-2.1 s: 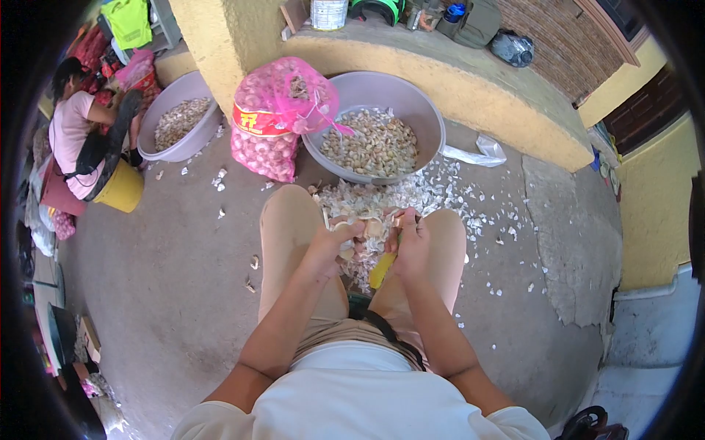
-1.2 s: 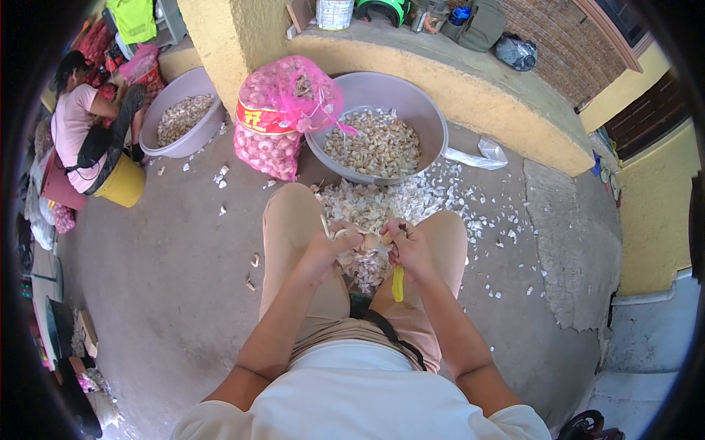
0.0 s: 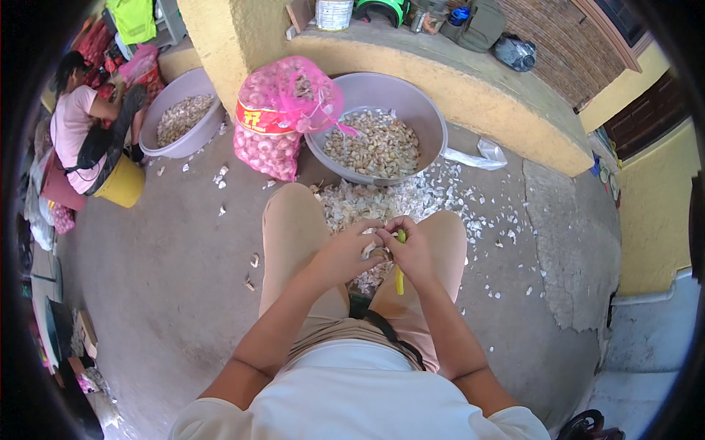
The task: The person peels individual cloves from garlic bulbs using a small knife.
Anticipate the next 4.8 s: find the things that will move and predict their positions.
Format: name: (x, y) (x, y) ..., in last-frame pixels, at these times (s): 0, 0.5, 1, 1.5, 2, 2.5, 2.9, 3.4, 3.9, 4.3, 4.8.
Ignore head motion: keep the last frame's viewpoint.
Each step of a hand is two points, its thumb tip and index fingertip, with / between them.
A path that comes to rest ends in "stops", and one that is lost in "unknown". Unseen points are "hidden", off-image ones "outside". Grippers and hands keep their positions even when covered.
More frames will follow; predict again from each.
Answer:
small yellow-handled knife: (400, 272) (399, 273) (399, 275) (416, 278) (427, 275) (418, 282) (421, 288) (394, 290) (401, 290) (407, 287) (417, 282)
partly peeled garlic bulb: (370, 242) (376, 242) (378, 244) (372, 260) (374, 265) (380, 316) (384, 296) (377, 262) (375, 252) (374, 252) (338, 230)
thin white stick: (367, 231) hidden hidden hidden hidden (385, 311) (371, 273) (356, 247) (360, 243) (354, 241) (324, 212)
left hand: (382, 260)/(380, 245) (373, 261)/(379, 247) (373, 262)/(381, 247) (375, 270)/(381, 259) (375, 277)/(385, 264) (384, 314)/(386, 308) (390, 287)/(397, 284) (378, 248)/(380, 253) (377, 249)/(377, 253) (373, 247)/(375, 254) (347, 212)/(350, 221)
right hand: (381, 233)/(386, 229) (383, 230)/(389, 233) (386, 230)/(392, 234) (385, 240)/(389, 243) (389, 244)/(397, 247) (397, 236)/(401, 242) (410, 241)/(411, 245) (390, 244)/(390, 247) (383, 242)/(384, 249) (385, 242)/(381, 249) (375, 265)/(378, 255)

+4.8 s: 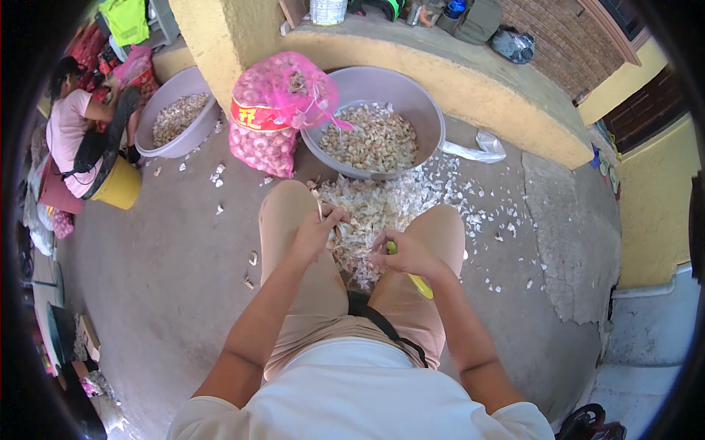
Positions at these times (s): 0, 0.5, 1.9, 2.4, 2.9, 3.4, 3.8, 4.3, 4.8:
small yellow-handled knife: (415, 279) (419, 226) (388, 269) (387, 277) (396, 276) (408, 279) (407, 280) (401, 284) (392, 286)
partly peeled garlic bulb: (334, 228) (338, 227) (352, 232) (356, 235) (357, 234) (393, 233) (382, 231) (378, 236) (373, 237)
thin white stick: (319, 209) (323, 208) (328, 221) (351, 233) (333, 222) (358, 223) (376, 224) (361, 227) (356, 231)
left hand: (343, 209)/(346, 218) (343, 206)/(350, 215) (357, 232)/(355, 226) (360, 244)/(358, 224) (352, 228)/(355, 229) (344, 197)/(343, 195) (390, 232)/(379, 232) (374, 227)/(369, 238) (371, 236)/(368, 240)
right hand: (372, 263)/(376, 252) (389, 173)/(402, 160) (362, 225)/(362, 232) (363, 225)/(365, 235) (368, 227)/(370, 237) (397, 223)/(394, 234) (383, 236)/(390, 236) (369, 243)/(377, 228) (376, 237)/(378, 230)

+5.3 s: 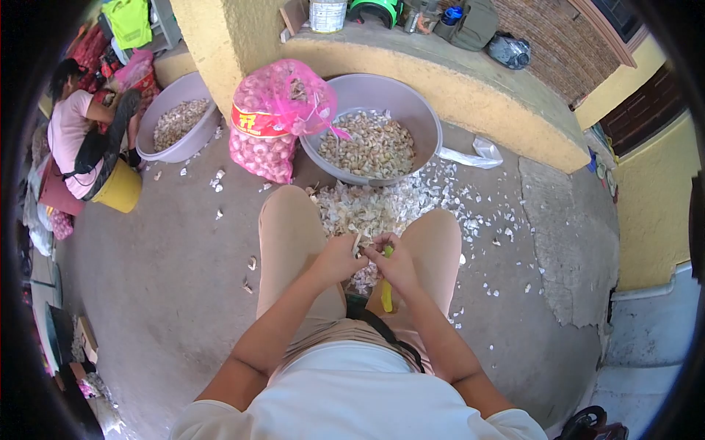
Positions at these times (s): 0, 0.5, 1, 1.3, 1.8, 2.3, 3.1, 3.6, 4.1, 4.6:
small yellow-handled knife: (387, 289) (387, 288) (391, 289) (386, 288) (405, 294) (413, 271) (389, 292) (387, 286) (362, 279) (383, 270)
partly peeled garlic bulb: (365, 247) (370, 252) (368, 254) (367, 253) (364, 262) hidden hidden hidden hidden hidden
garlic bulb: hidden hidden hidden hidden hidden hidden (377, 241) (384, 220) (372, 210) (396, 208)
thin white stick: (356, 244) (366, 251) (364, 250) (361, 250) hidden hidden (364, 228) (352, 215) (338, 200) (312, 203)
left hand: (367, 257)/(362, 246) (372, 261)/(367, 253) (373, 263)/(367, 253) (368, 263)/(359, 253) (357, 267)/(344, 260) (385, 126)/(364, 125) (382, 245)/(369, 227) (382, 223)/(373, 230) (357, 195)/(362, 215) (329, 200)/(330, 216)
right hand: (367, 250)/(374, 243) (367, 253)/(376, 245) (368, 247)/(374, 244) (365, 248)/(372, 245) (368, 259)/(372, 259) (410, 217)/(411, 212) (385, 237)/(380, 238) (388, 225)/(382, 225) (383, 212)/(368, 220) (406, 212)/(395, 214)

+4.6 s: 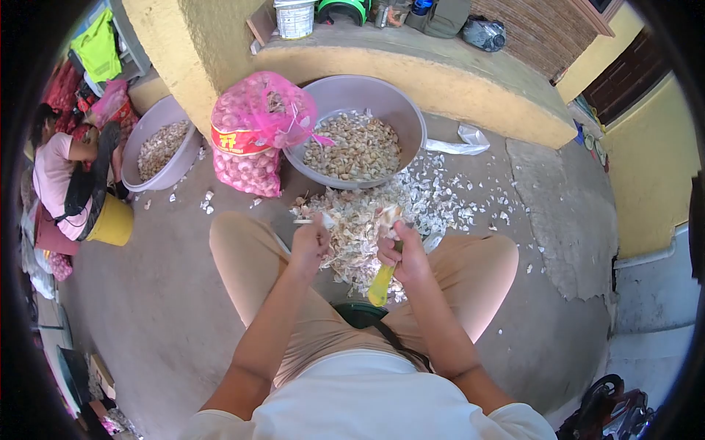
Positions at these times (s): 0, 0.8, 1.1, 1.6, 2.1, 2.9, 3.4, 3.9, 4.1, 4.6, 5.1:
small yellow-handled knife: (382, 280) (399, 271) (399, 262) (397, 262) (399, 262) (399, 264) (397, 266) (399, 262) (400, 266) (402, 258) (403, 257)
garlic bulb: (388, 218) (383, 226) (378, 221) (369, 216) (370, 226) (359, 223) (369, 232) (370, 231) (371, 230) (346, 228) hidden
left hand: (320, 215)/(323, 231) (368, 221)/(364, 227) (355, 199)/(355, 203) (369, 224)/(365, 211) (363, 220)/(368, 215) (363, 215)/(363, 218) (370, 229)/(367, 238) (367, 225)/(371, 233) (370, 227)/(372, 233) (355, 237)/(355, 233) (355, 100)/(349, 99)
right hand: (398, 220)/(387, 223) (382, 229)/(382, 227) (376, 226)/(376, 220) (376, 221)/(373, 220) (376, 229)/(379, 229) (384, 219)/(385, 221) (370, 238)/(374, 229) (372, 236)/(374, 226) (369, 237)/(372, 223) (399, 213)/(398, 209) (403, 209)/(399, 205)

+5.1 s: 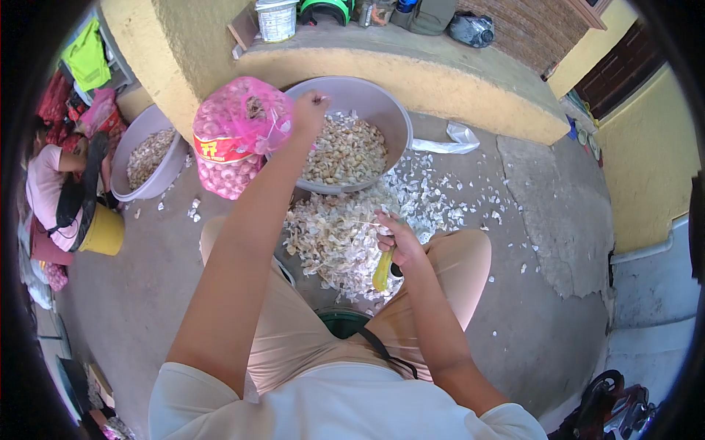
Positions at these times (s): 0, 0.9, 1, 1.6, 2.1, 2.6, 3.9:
small yellow-handled knife: (383, 266) (382, 275) (381, 275) (376, 275) hidden hidden (355, 269)
left hand: (330, 103)/(325, 102) (361, 242)/(352, 238) (359, 248)/(349, 236) (361, 244)/(352, 232) (353, 228)/(358, 240) (347, 220)/(358, 234) (341, 215)/(356, 231)
right hand: (381, 216)/(378, 212) (368, 220)/(364, 226) (360, 228)/(366, 228) (365, 228)/(360, 227) (359, 231)/(360, 221) (353, 229)/(352, 232) (361, 216)/(351, 220)

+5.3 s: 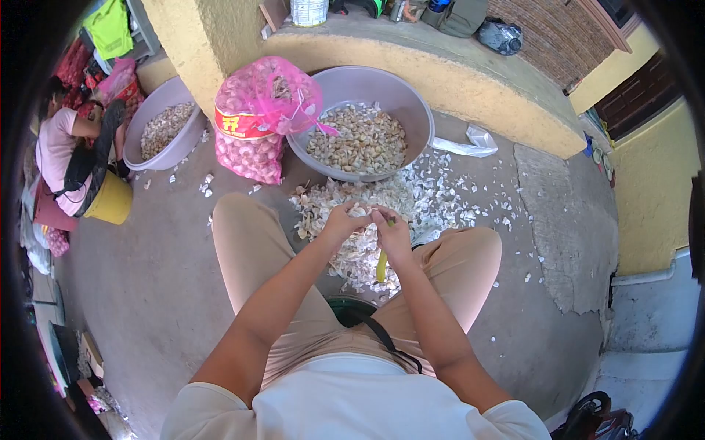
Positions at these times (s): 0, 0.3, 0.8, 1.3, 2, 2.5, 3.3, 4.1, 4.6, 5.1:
small yellow-handled knife: (382, 261) (381, 260) (395, 269) (396, 269) (397, 269) (384, 258) (372, 254) (385, 257) (393, 260) (402, 244)
white garlic bulb: (359, 211) (359, 212) (335, 195) (340, 218) (357, 215) (357, 212) (368, 204) (354, 214) (359, 212) (366, 223)
left hand: (372, 218)/(367, 209) (371, 221)/(367, 213) (351, 202)/(344, 196) (351, 207)/(349, 223) (348, 200)/(358, 214) (359, 203)/(351, 195) (369, 204)/(368, 217) (354, 196)/(364, 215) (355, 197)/(362, 207) (377, 229)/(372, 216)
right hand: (375, 213)/(373, 212) (376, 213)/(373, 216) (370, 230)/(368, 237) (372, 240)/(382, 245) (351, 229)/(362, 211) (361, 222)/(360, 208) (379, 207)/(374, 193) (380, 214)/(385, 203) (360, 215)/(361, 206) (393, 193)/(397, 191)

